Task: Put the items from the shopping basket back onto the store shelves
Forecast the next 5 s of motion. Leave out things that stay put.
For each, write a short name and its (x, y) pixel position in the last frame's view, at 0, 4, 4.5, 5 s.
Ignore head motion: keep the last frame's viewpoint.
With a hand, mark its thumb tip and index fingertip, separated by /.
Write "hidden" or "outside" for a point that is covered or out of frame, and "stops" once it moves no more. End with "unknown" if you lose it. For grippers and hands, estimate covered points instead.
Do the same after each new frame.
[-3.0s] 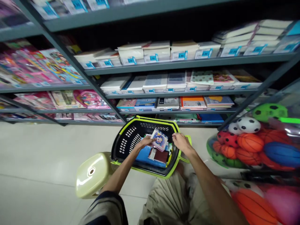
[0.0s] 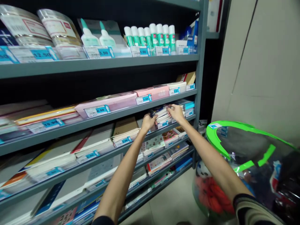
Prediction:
right hand: (167, 107)/(167, 107) outside unknown

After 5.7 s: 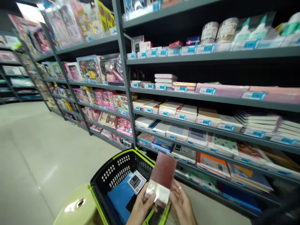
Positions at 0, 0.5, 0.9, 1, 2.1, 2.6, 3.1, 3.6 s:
maroon notebook with white label: (161, 179) (170, 166) (172, 162) (172, 158) hidden outside (114, 50) (136, 57)
left hand: (157, 191)/(159, 181) (160, 180)/(163, 168) (164, 184)/(163, 163) (164, 178)/(160, 157) unknown
right hand: (174, 189)/(172, 178) (170, 192)/(180, 169) (175, 188)/(183, 166) (175, 182)/(182, 162) unknown

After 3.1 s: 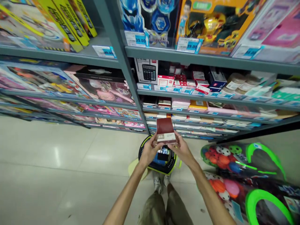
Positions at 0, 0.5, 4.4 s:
maroon notebook with white label: (165, 130) (168, 106) (192, 103)
boxed calculator: (164, 150) (164, 150) (189, 171)
left hand: (163, 144)/(158, 132) (163, 120)/(161, 110) unknown
right hand: (169, 144)/(173, 130) (169, 120)/(173, 108) (219, 178)/(209, 169)

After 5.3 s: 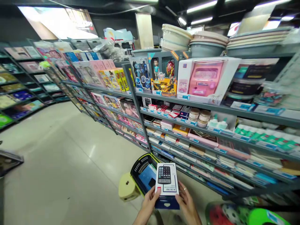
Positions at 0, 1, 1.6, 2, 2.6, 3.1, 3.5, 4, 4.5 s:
boxed calculator: (167, 184) (127, 125) (128, 117) (134, 104) (138, 101) (139, 101) (141, 104) stops
left hand: (160, 187)/(165, 185) (109, 124)/(118, 126) (119, 123)/(124, 119) (129, 110)/(131, 105) unknown
right hand: (177, 193)/(177, 180) (127, 129)/(132, 128) (129, 122)/(137, 118) (137, 109)/(140, 106) (141, 104)/(145, 99) (143, 103)/(147, 99) (145, 103)/(148, 100) stops

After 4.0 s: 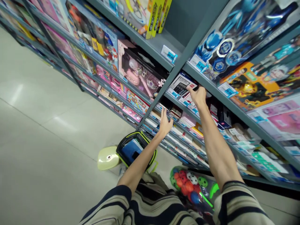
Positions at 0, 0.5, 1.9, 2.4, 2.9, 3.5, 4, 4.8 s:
black notebook: (135, 156) (135, 156) (135, 156) (139, 153) (141, 158) (149, 145) (154, 161) (151, 155)
left hand: (171, 118)/(167, 108) (165, 125)/(161, 115) unknown

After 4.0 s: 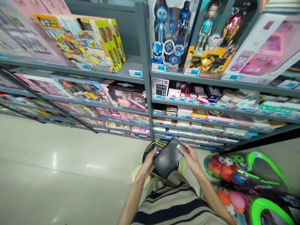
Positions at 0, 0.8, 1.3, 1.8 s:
black notebook: (168, 157) (164, 153) (165, 154) (167, 140)
left hand: (156, 148)/(161, 150) (160, 153)/(160, 149) (156, 154)/(155, 154) (167, 150)/(165, 145)
right hand: (179, 147)/(178, 143) (171, 161)/(170, 156) (186, 149)/(181, 146) (174, 149)/(176, 146)

